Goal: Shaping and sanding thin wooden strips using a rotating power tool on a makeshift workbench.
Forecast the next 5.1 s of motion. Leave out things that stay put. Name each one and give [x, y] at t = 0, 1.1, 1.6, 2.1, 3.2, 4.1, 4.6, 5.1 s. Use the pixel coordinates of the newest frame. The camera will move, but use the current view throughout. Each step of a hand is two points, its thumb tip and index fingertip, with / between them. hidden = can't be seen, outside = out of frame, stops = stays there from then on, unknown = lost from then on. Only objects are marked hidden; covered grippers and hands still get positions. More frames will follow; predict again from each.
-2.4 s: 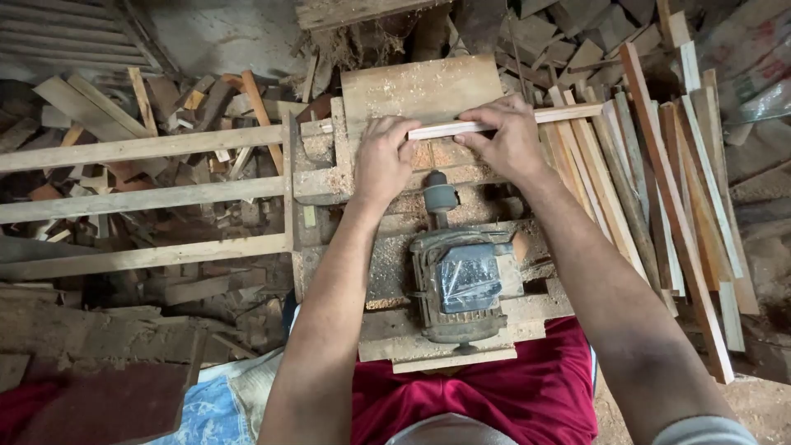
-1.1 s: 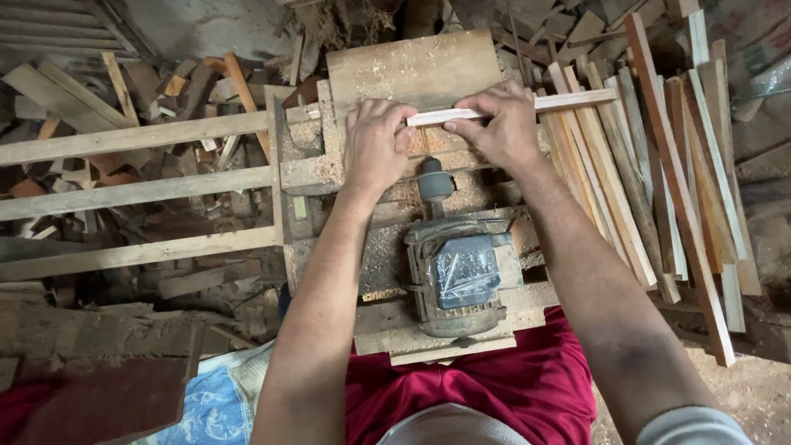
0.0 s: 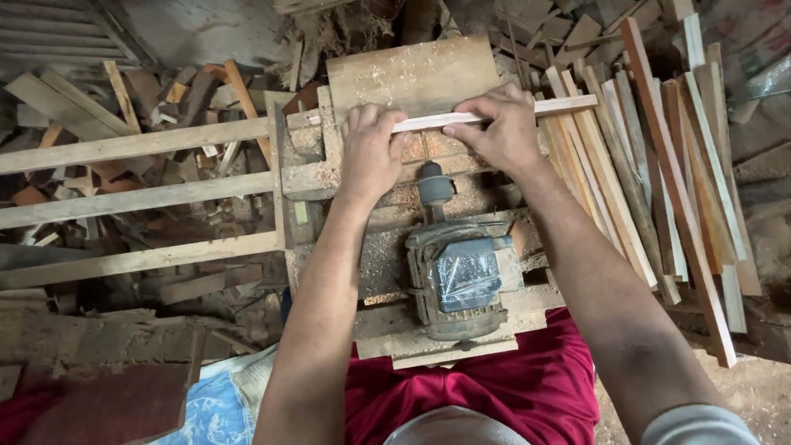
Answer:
short pale wooden strip: [481, 115] [483, 117] [468, 116] [468, 118] [454, 118] [450, 123] [439, 120] [439, 121]

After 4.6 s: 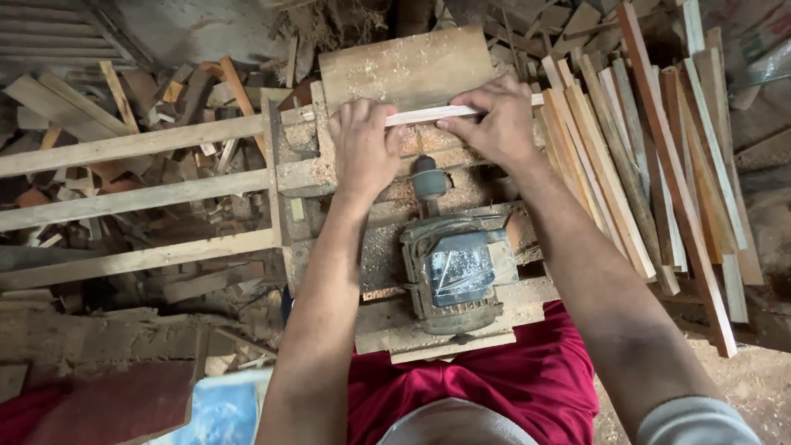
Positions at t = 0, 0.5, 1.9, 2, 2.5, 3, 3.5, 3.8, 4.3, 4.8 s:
short pale wooden strip: [431, 114] [432, 114] [418, 119] [419, 120] [403, 116] [400, 118] [401, 120] [385, 117] [382, 122] [382, 123]

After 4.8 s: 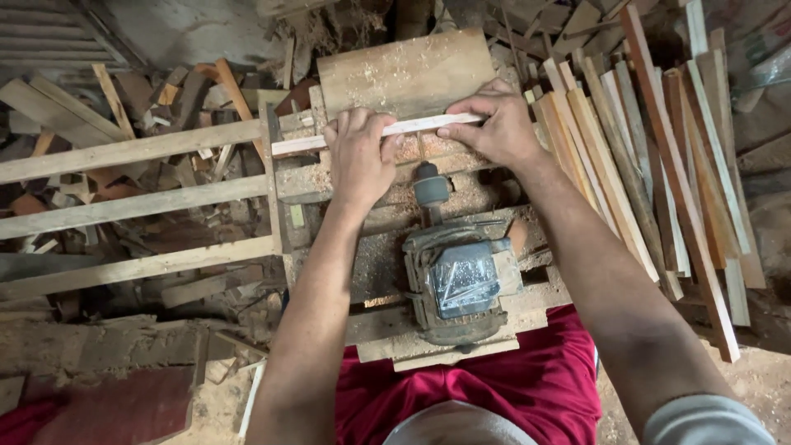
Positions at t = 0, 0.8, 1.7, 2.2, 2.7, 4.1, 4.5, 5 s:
short pale wooden strip: [383, 130] [363, 133] [345, 136] [345, 140] [337, 138] [331, 141] [290, 160] [214, 198]
left hand: [399, 137]/[394, 124] [399, 136]/[396, 121] [402, 134]/[400, 117] [400, 138]/[400, 119] [395, 137]/[397, 118] [397, 136]/[391, 121] [290, 163]/[279, 156] [204, 244]/[195, 243]
right hand: [444, 134]/[448, 110] [435, 134]/[439, 110] [433, 133]/[437, 108] [432, 134]/[436, 111] [433, 127]/[433, 105] [434, 126]/[430, 109] [327, 124]/[335, 125] [185, 196]/[210, 184]

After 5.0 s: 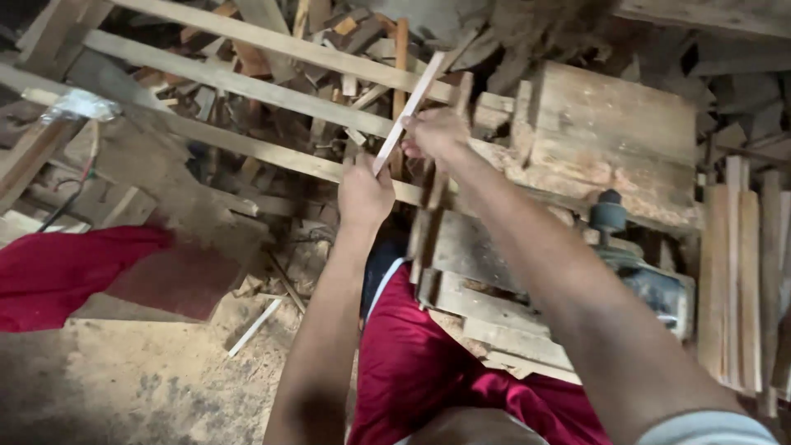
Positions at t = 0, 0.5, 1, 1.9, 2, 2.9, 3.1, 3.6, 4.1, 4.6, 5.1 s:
short pale wooden strip: [395, 133] [372, 127] [366, 132] stops
long reddish-brown wooden strip: outside outside outside outside outside [759, 200] [721, 178] [742, 182] [763, 187] [753, 180] [760, 180]
left hand: [383, 169]/[373, 163] [366, 156]/[355, 153] [516, 143]/[514, 133] outside outside [593, 133]/[595, 118] [577, 135]/[575, 125] [580, 140]/[592, 133] [594, 144]/[604, 141] [592, 155]/[602, 135] [604, 138]/[603, 132]
right hand: [404, 121]/[416, 120] [368, 135]/[372, 125] [528, 132]/[517, 145] outside outside [704, 187]/[703, 173] [688, 178]/[690, 158] [688, 177]/[698, 153] [684, 177]/[701, 166] [685, 166]/[686, 153] [684, 154]/[686, 148]

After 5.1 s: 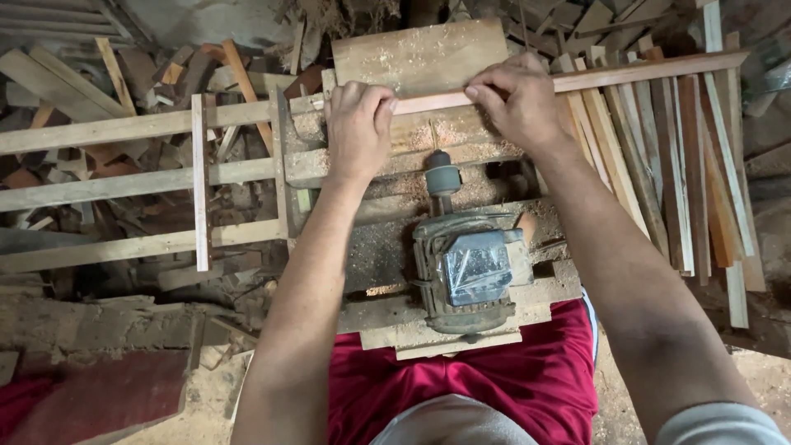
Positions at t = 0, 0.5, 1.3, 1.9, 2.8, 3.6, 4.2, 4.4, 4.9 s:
long reddish-brown wooden strip: [544, 85] [541, 83] [546, 55] [446, 97] [538, 101] [572, 98] stops
left hand: [394, 103]/[390, 97] [392, 115]/[394, 91] [429, 114]/[422, 94] [421, 132]/[418, 129] [384, 125]/[386, 107] [417, 122]/[421, 99] [418, 123]/[424, 100] [418, 122]/[424, 100] [418, 126]/[427, 106]
right hand: [466, 90]/[469, 81] [466, 109]/[470, 82] [563, 40]/[596, 22] [501, 113]/[495, 90] [479, 124]/[480, 98] [462, 127]/[468, 96] stops

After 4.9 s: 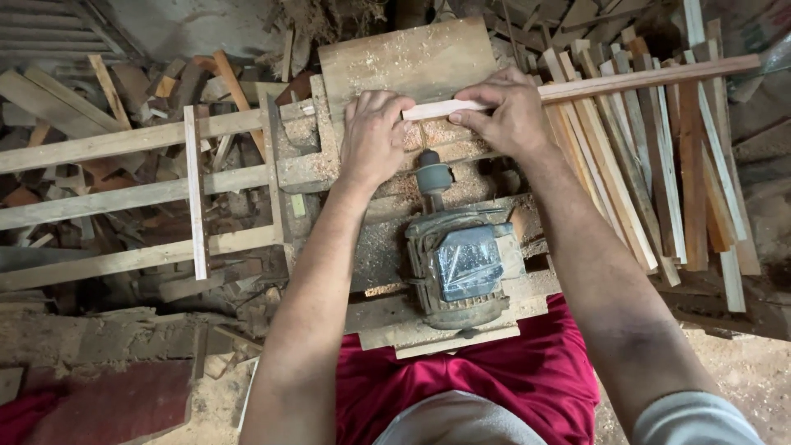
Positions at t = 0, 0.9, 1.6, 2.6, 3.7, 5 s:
long reddish-brown wooden strip: [557, 91] [538, 87] [541, 89] [532, 90] [520, 88] [506, 86]
left hand: [405, 125]/[413, 105] [393, 123]/[393, 102] [394, 129]/[397, 108] [393, 125]/[390, 108] [382, 129]/[383, 107] [378, 125]/[381, 100]

